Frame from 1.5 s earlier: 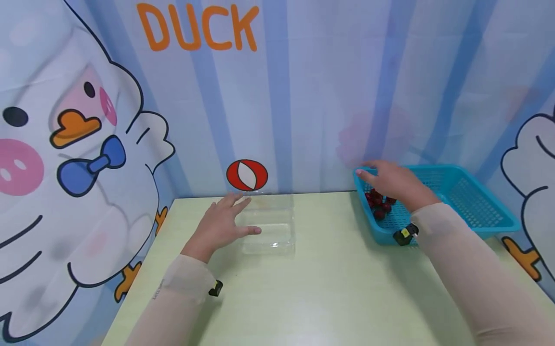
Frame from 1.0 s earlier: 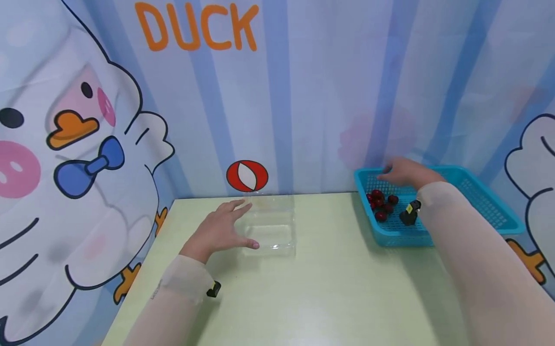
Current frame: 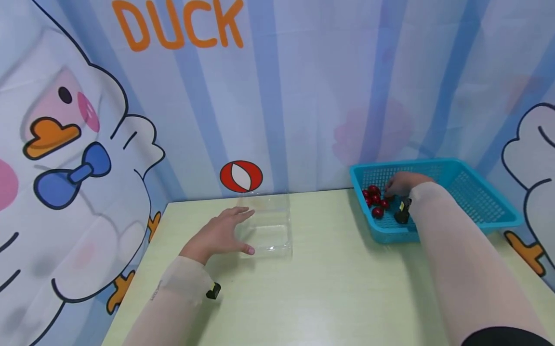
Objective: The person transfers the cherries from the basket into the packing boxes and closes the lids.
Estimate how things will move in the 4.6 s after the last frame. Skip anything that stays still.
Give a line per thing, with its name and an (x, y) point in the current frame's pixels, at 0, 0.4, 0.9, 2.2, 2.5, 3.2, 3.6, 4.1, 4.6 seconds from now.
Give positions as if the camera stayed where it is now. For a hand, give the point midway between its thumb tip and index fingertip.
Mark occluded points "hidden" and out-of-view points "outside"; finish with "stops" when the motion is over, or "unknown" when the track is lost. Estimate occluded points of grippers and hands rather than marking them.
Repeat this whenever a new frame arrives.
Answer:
red cherry: (389, 195) (387, 192) (387, 189) (303, 184) (279, 211) (266, 241) stops
right hand: (377, 191) (376, 192) (374, 189) (295, 190) (275, 213) (264, 239) (268, 232) (307, 198) (343, 177)

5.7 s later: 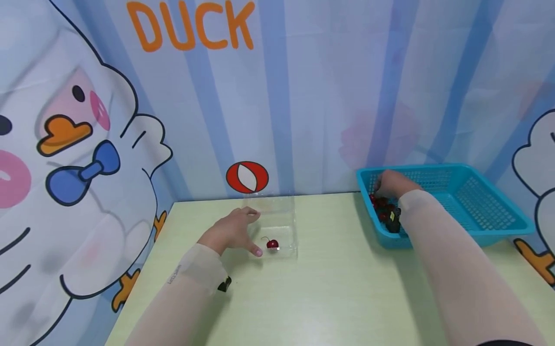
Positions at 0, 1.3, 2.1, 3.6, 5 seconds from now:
red cherry: hidden (317, 183) (275, 232) (280, 247) (280, 247)
right hand: (367, 192) (310, 187) (274, 232) (340, 179) (379, 208)

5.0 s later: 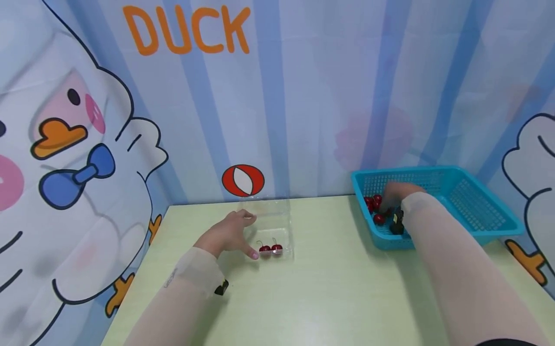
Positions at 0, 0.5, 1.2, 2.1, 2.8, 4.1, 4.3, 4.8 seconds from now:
red cherry: (385, 210) (384, 208) (354, 179) (284, 209) (269, 241) (265, 243) stops
right hand: (374, 209) (377, 206) (346, 188) (281, 210) (271, 237) (358, 184) (369, 187) (373, 199)

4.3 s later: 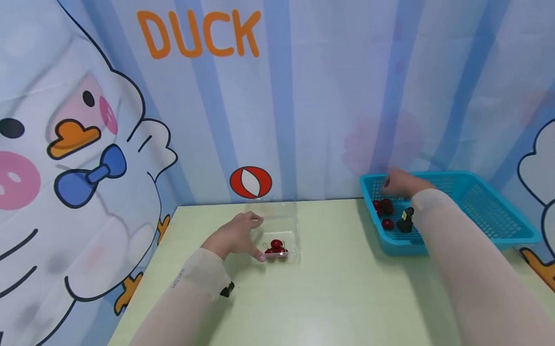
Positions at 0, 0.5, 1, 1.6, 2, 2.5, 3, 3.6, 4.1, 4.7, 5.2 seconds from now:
red cherry: (388, 210) (388, 209) (388, 208) (379, 186) (345, 181) (296, 220) (282, 243) (286, 241) (287, 246) stops
right hand: (378, 190) (382, 203) (381, 206) (372, 184) (337, 182) (294, 219) (282, 238) (281, 232) (322, 206) (375, 201) (381, 209)

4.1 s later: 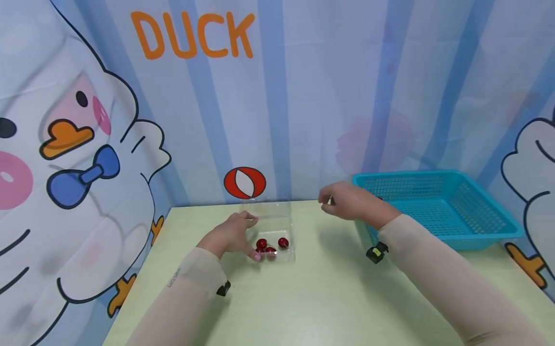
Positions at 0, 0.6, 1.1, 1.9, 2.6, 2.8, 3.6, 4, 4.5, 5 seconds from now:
red cherry: (379, 222) (379, 222) (379, 222) (379, 216) (344, 183) (322, 188) (274, 228) (272, 240) stops
right hand: (316, 205) (367, 199) (373, 207) (370, 210) (338, 183) (316, 188) (272, 225) (269, 235) (274, 224) (309, 195)

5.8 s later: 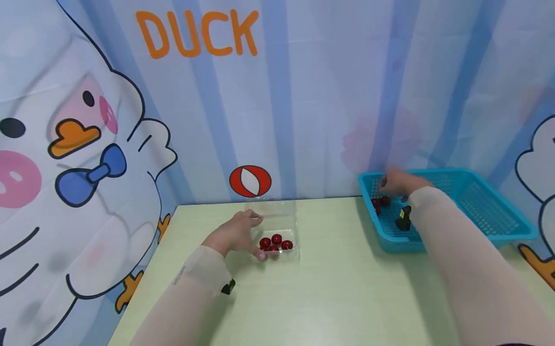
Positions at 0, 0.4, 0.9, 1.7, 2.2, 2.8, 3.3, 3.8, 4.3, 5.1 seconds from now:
red cherry: (385, 201) (384, 202) (365, 192) (333, 176) (296, 204) (288, 234) stops
right hand: (370, 192) (375, 206) (373, 194) (324, 182) (294, 204) (282, 227) (289, 211) (344, 177) (368, 192) (363, 201)

